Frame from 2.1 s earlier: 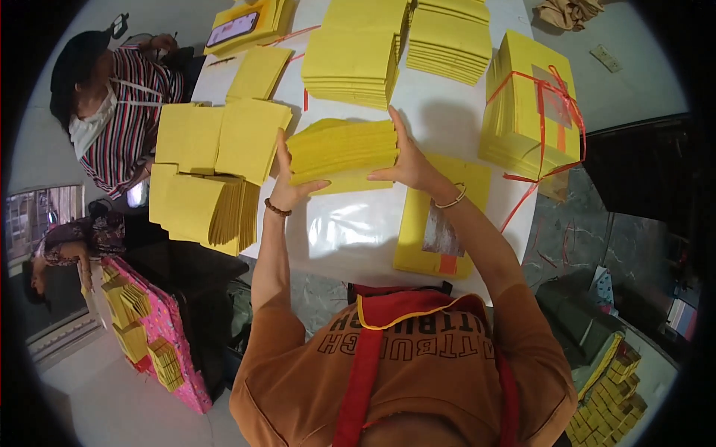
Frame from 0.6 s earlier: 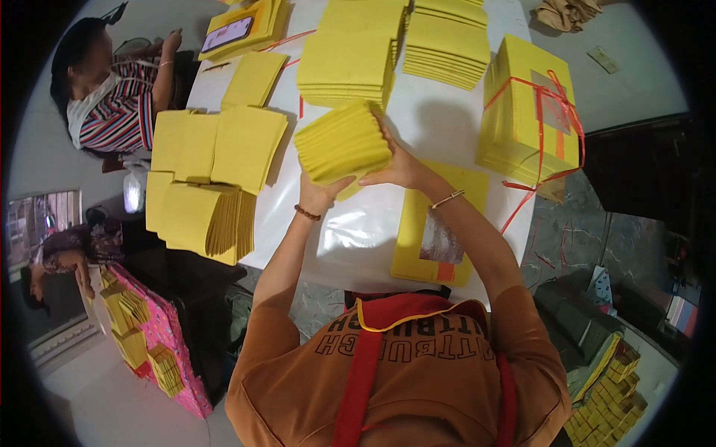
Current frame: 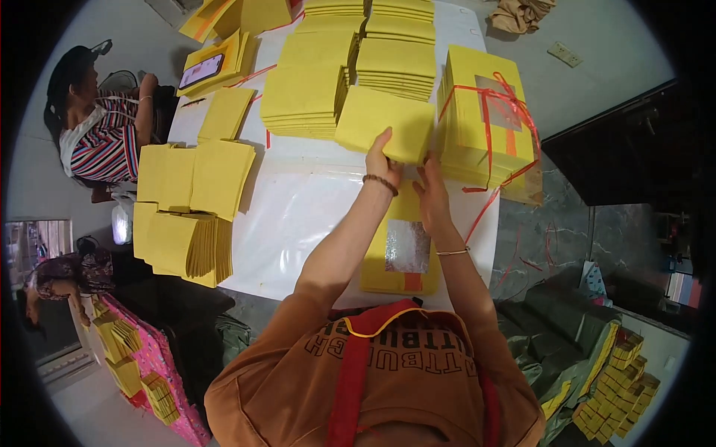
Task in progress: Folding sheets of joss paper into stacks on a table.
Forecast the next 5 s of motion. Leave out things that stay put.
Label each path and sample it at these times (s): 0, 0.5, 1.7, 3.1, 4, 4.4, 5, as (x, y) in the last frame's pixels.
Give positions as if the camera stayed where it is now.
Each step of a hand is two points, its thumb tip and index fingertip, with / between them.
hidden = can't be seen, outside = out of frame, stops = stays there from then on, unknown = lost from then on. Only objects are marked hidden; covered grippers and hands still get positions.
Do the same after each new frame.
stack of folded yellow joss paper: (385, 125) (393, 103) (390, 132) stops
thin batch of yellow joss sheets with silver foil: (401, 237) (401, 237) (403, 239) (402, 253) stops
left hand: (391, 129)/(394, 128) (395, 104)/(400, 105) (364, 220)/(353, 198) (354, 224)/(354, 207) (370, 253)/(368, 233) (382, 299)/(398, 282) (374, 256)/(359, 228)
right hand: (437, 161)/(431, 152) (419, 124)/(427, 120) (447, 243)/(445, 220) (445, 241)/(454, 223) (437, 261)/(447, 240) (430, 272)/(433, 255) (447, 267)/(446, 244)

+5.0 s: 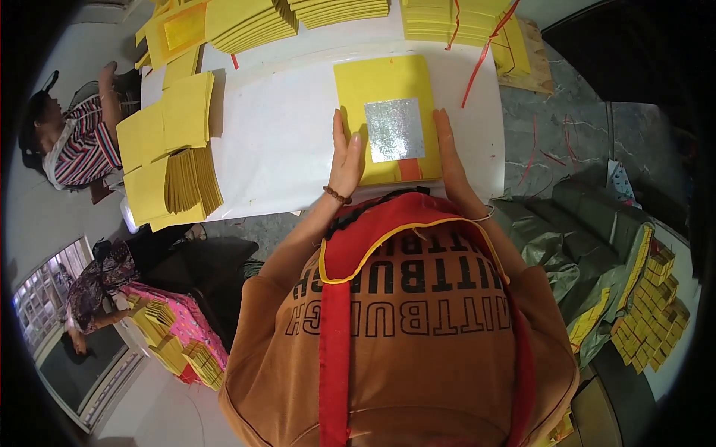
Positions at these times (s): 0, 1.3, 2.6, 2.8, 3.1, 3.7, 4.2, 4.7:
left hand: (358, 135)/(338, 113) (397, 178)/(403, 155) (382, 178)/(399, 163) (383, 182)/(401, 160) (381, 184)/(402, 161) (376, 181)/(395, 162) (372, 188)/(393, 160) (373, 187)/(390, 160)
right hand: (446, 133)/(442, 112) (440, 143)/(431, 136) (433, 146)/(430, 135) stops

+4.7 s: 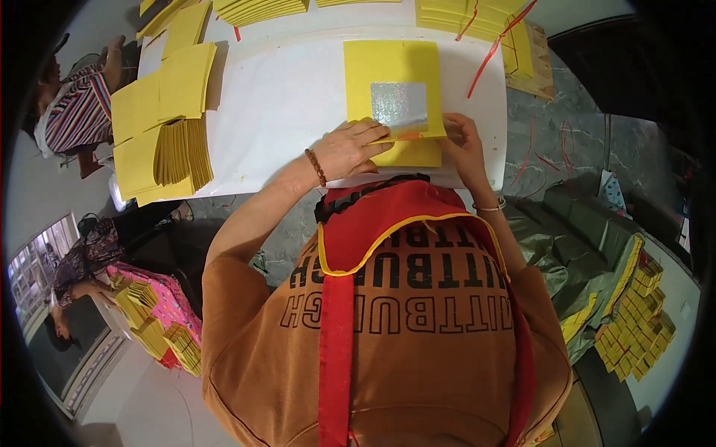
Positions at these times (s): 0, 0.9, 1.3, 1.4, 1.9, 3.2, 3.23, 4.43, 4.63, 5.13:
left hand: (371, 169)/(391, 143) (375, 160)/(386, 140) (376, 165)/(388, 142) (376, 166)/(389, 142) (378, 157)/(384, 143) (371, 149)/(373, 146) (372, 149)/(372, 146) (377, 150)/(376, 147) (381, 153)/(380, 147) (380, 138)/(377, 132)
right hand: (440, 138)/(443, 119) (441, 152)/(439, 144) (437, 147)/(435, 142) (438, 144)/(436, 142) (446, 137)/(441, 128) (440, 132)/(434, 128) (440, 132)/(434, 128) (419, 155)/(437, 128) (424, 156)/(434, 128) (435, 136)/(454, 108)

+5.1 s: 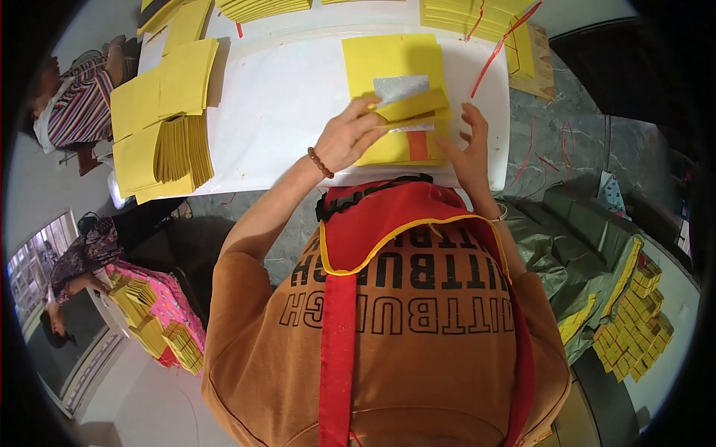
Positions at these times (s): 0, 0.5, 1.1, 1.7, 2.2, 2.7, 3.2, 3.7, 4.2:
thin batch of yellow joss sheets with silver foil: (395, 85) (397, 89) (403, 106) (395, 88) (380, 73) (381, 82) (378, 85) (391, 104) (412, 68)
left hand: (384, 137)/(381, 130) (356, 124)/(355, 92) (363, 132)/(377, 114) (339, 90)/(335, 81) (328, 98)/(328, 78) (333, 103)/(327, 92) (330, 108)/(327, 97) (347, 123)/(347, 89) (344, 77)/(339, 47)
right hand: (439, 136)/(458, 108) (430, 108)/(438, 107) (458, 122)/(444, 107) (363, 255)/(331, 247) (326, 342)/(284, 311) (270, 407)/(219, 370) (204, 420)/(143, 366) (450, 117)/(473, 53) (459, 86)/(449, 82)

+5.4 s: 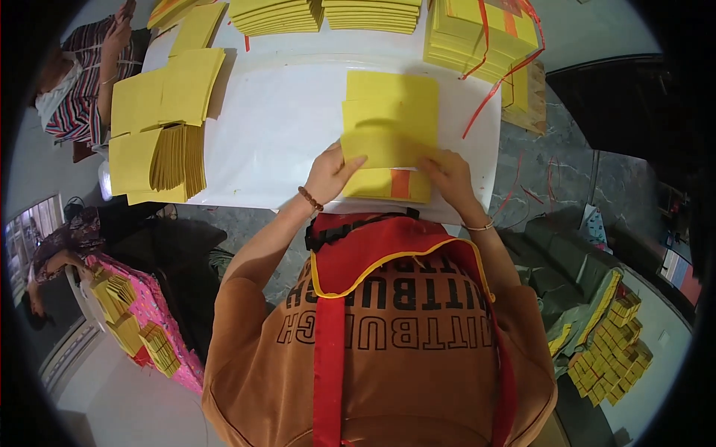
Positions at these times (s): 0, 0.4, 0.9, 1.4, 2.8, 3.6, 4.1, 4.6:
thin batch of yellow joss sheets with silver foil: (389, 134) (389, 129) (389, 130) (392, 128) (386, 125) (310, 78) (299, 90) (296, 94)
left hand: (363, 162)/(367, 156) (359, 137)/(354, 134) (359, 137)/(355, 135) (369, 130)/(358, 105) (368, 182)/(366, 141) (299, 108)/(304, 81) (303, 113)/(296, 92) (371, 191)/(388, 174)
right hand: (423, 169)/(420, 154) (426, 145)/(436, 124) (422, 143)/(426, 138) (411, 147)/(425, 138) (373, 158)/(387, 125) (438, 146)/(452, 126) (424, 143)/(431, 124) (415, 162)/(411, 152)

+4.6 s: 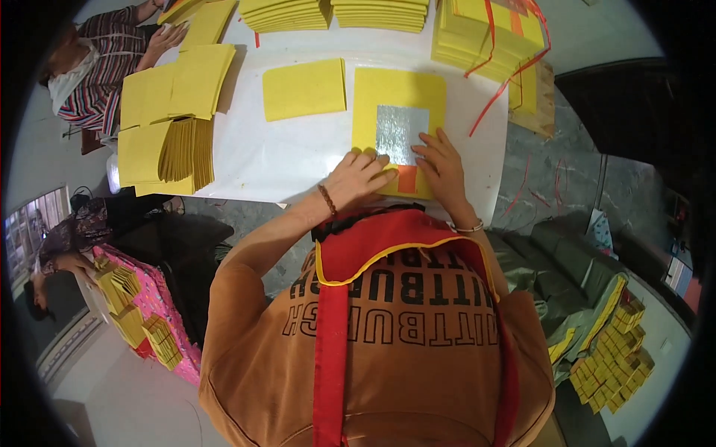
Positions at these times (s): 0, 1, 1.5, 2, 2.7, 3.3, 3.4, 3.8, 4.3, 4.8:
left hand: (378, 187)/(395, 169) (384, 188)/(396, 169) (384, 187)/(401, 167) (380, 195)/(393, 183) (361, 145)/(348, 117) (387, 194)/(397, 175) (386, 192)/(397, 177) (389, 175)/(389, 171) (387, 168)/(387, 165) (381, 173)/(390, 156)
right hand: (422, 159)/(418, 148) (435, 186)/(442, 164) (425, 197)/(440, 165) (433, 193)/(430, 180) (442, 161)/(449, 142) (434, 178)/(432, 161) (432, 179)/(428, 166) (446, 174)/(436, 166) (444, 175)/(436, 162) (442, 167)/(440, 155)

